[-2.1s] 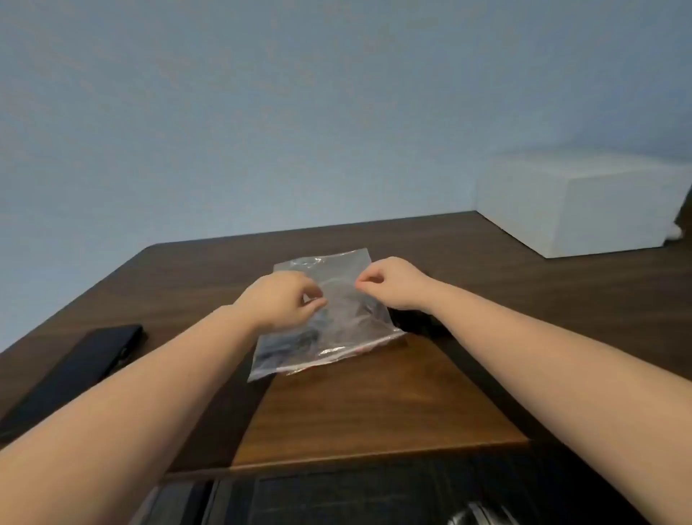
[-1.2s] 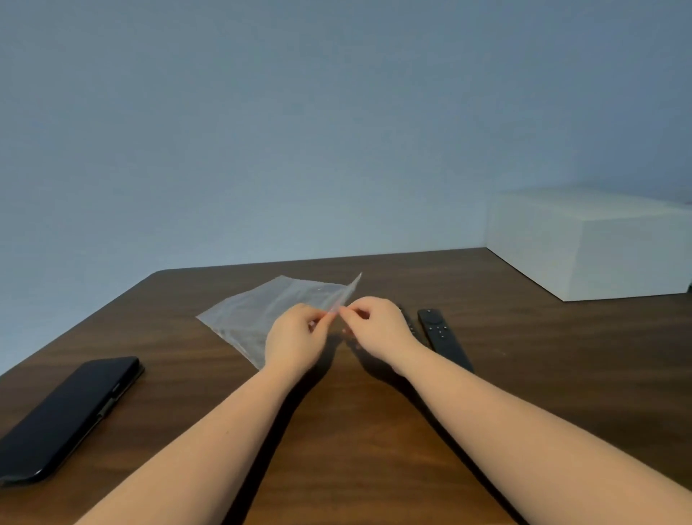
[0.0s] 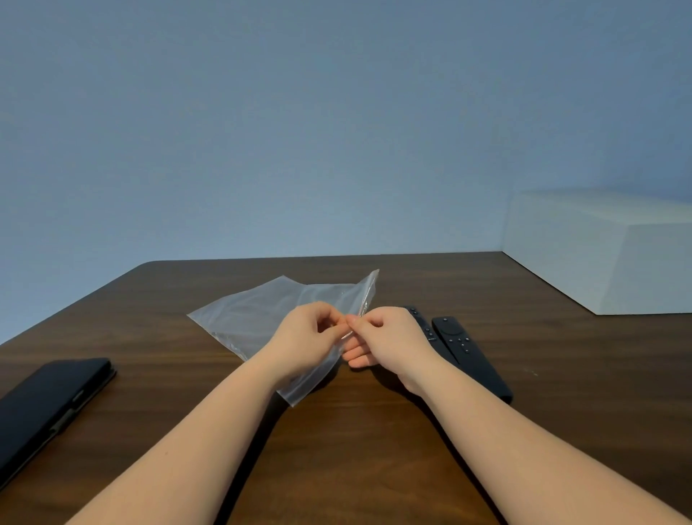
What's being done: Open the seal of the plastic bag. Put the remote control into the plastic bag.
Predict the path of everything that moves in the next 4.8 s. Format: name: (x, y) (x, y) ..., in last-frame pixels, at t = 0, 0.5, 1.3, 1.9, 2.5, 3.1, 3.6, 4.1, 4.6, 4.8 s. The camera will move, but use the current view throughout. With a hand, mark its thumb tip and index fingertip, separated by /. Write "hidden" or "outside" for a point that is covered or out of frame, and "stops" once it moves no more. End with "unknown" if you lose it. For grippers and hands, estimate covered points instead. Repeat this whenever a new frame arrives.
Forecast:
clear plastic zip bag: (283, 323) (277, 324) (309, 304) (323, 309) (328, 311) (329, 310) (307, 300) (315, 300) (325, 301) (323, 299)
black remote control: (431, 339) (431, 339) (431, 339) (421, 324) (413, 312) (397, 267) (332, 299) (350, 324) (327, 334) (317, 327)
left hand: (349, 322)/(348, 331) (348, 331)/(349, 338) (336, 320)/(348, 323) (287, 310)/(322, 284) (321, 316)/(316, 308) (320, 323)/(313, 341) (290, 295)/(294, 306) (346, 303)/(347, 300) (341, 302)/(342, 305) (338, 303)/(339, 304)
right hand: (348, 315)/(341, 333) (355, 324)/(347, 342) (363, 317)/(376, 331) (357, 320)/(384, 332) (403, 345)/(412, 312) (412, 267)/(414, 253) (362, 290)/(362, 284) (343, 331)/(365, 317) (338, 344)/(343, 346) (331, 339)/(329, 338)

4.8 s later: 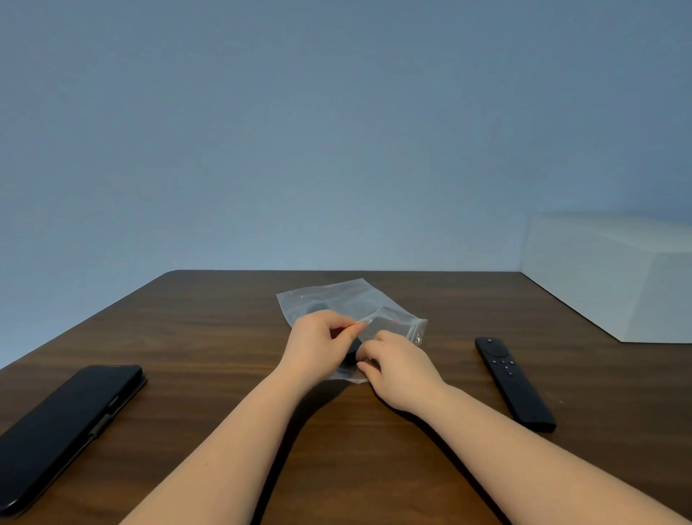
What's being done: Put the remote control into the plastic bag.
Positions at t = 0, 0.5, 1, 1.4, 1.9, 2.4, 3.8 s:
black remote control: (348, 346) (316, 310) (328, 312) stops
black remote control: (515, 382) (515, 382) (489, 370) (473, 362) (401, 354) (373, 358) (368, 334)
left hand: (363, 321)/(363, 322) (359, 322)/(362, 322) (365, 327)/(367, 334) (362, 328)/(365, 328) (357, 321)/(361, 319) (351, 320)/(356, 319) (344, 316)/(348, 319)
right hand: (355, 356)/(351, 354) (355, 354)/(353, 348) (445, 349)/(447, 328) (462, 361)/(464, 329) (392, 353)/(400, 349) (353, 358)/(366, 348) (377, 358)/(383, 355)

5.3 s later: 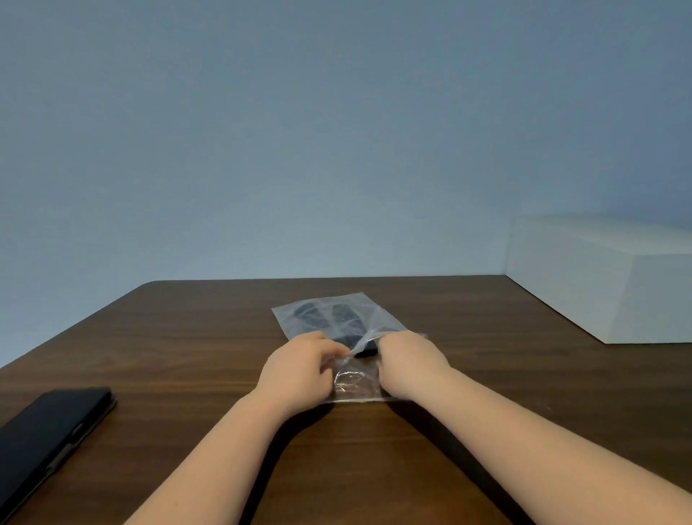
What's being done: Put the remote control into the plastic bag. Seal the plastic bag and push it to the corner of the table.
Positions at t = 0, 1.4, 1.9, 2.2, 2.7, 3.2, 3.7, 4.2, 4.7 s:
clear plastic zip bag: (344, 338) (346, 337) (347, 334) (346, 333) (347, 333) (346, 332) (353, 331) (358, 334) (365, 355)
black remote control: (355, 331) (368, 341) stops
left hand: (326, 364)/(356, 350) (345, 363)/(340, 332) (344, 356)/(348, 353) (341, 356)/(344, 357) (343, 358)/(348, 360) (333, 349)/(331, 356) (324, 342)/(322, 350) (328, 352)/(324, 360) (333, 344)/(322, 339)
right hand: (378, 364)/(377, 361) (360, 357)/(351, 342) (357, 350)/(352, 343) (351, 355)/(345, 350) (345, 355)/(337, 351) (372, 347)/(368, 349) (432, 331)/(424, 334) (442, 336)/(446, 344) (455, 327)/(435, 319)

